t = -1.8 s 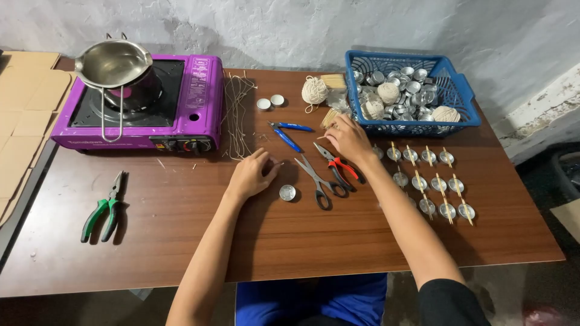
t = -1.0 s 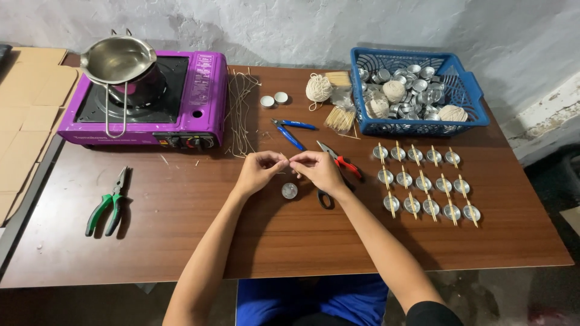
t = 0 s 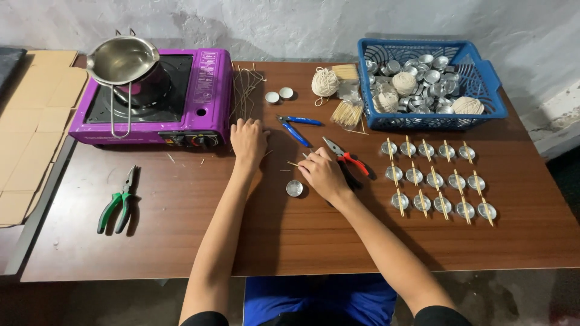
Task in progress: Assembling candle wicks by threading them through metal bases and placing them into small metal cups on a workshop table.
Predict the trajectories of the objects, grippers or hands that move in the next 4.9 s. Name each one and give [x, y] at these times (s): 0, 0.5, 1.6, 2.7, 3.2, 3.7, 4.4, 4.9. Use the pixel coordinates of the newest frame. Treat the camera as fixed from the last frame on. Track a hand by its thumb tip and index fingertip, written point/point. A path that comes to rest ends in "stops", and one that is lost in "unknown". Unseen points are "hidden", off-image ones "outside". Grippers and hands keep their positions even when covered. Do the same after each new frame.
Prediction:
pair of wooden toothpicks: [295, 165] [297, 170] [297, 170] [293, 166] [296, 161] [309, 145] [307, 142] [306, 140]
left hand: [268, 134]/[258, 130] [266, 130]/[259, 130] [272, 144]/[268, 140] [281, 124]/[275, 119] [286, 128]/[282, 123] [302, 146]/[301, 137] [308, 145]/[305, 138] [308, 146]/[303, 139]
right hand: [301, 167]/[301, 167] [296, 153]/[298, 151] [293, 145]/[292, 144] [299, 170]/[300, 162] [311, 166]/[309, 163] [309, 152]/[311, 148] [310, 144]/[307, 141] [310, 143]/[304, 137]

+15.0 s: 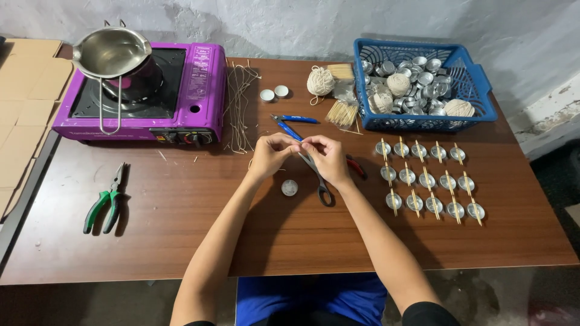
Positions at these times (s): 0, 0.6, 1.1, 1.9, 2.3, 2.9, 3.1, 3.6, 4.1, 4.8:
red-handled needle-nose pliers: [352, 163] [352, 163] [352, 163] [352, 163] [352, 163] [340, 156] [341, 157] [344, 151] [331, 156] [327, 154]
pair of wooden toothpicks: [300, 145] [304, 140] [303, 138] [302, 142] [302, 142] [295, 131] [299, 134] [305, 136] [307, 137] [309, 133]
left hand: [302, 148]/[300, 144] [302, 140]/[299, 144] [301, 141]/[299, 140] [300, 142]/[294, 141] [300, 142]/[295, 140] [297, 135]/[298, 130] [297, 138]/[301, 132] [303, 140]/[296, 126] [305, 140]/[295, 129] [307, 137]/[296, 126]
right hand: [303, 141]/[302, 139] [307, 141]/[307, 136] [308, 139]/[303, 137] [305, 142]/[303, 142] [303, 143]/[301, 142] [336, 164]/[345, 162] [337, 173]/[347, 169] [345, 161]/[351, 164] [332, 170]/[339, 170] [326, 168]/[331, 169]

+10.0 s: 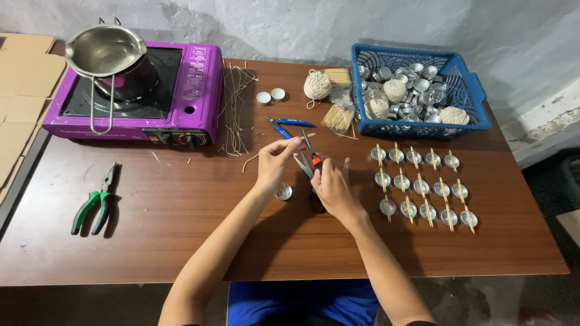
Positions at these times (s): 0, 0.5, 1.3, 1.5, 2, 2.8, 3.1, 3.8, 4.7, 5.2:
red-handled needle-nose pliers: [316, 160] [318, 163] [314, 163] [315, 163] [314, 162] [334, 154] [333, 158] [332, 154] stops
pair of wooden toothpicks: [305, 137] [302, 138] [302, 137] [303, 137] [304, 137] [299, 134] [300, 136] [302, 137] [317, 153] [315, 153]
left hand: [303, 139]/[301, 137] [304, 145]/[300, 135] [299, 139]/[298, 139] [300, 139]/[299, 140] [301, 139]/[299, 139] [291, 136]/[294, 138] [292, 138]/[295, 139] [294, 139]/[297, 140] [320, 157]/[315, 153] [318, 157]/[315, 152]
right hand: [314, 173]/[320, 173] [316, 174]/[323, 173] [313, 175]/[318, 175] [313, 174]/[319, 173] [313, 173]/[319, 175] [334, 167]/[342, 165] [333, 168]/[340, 165] [326, 169]/[338, 161] [320, 155]/[327, 146] [319, 156]/[325, 150]

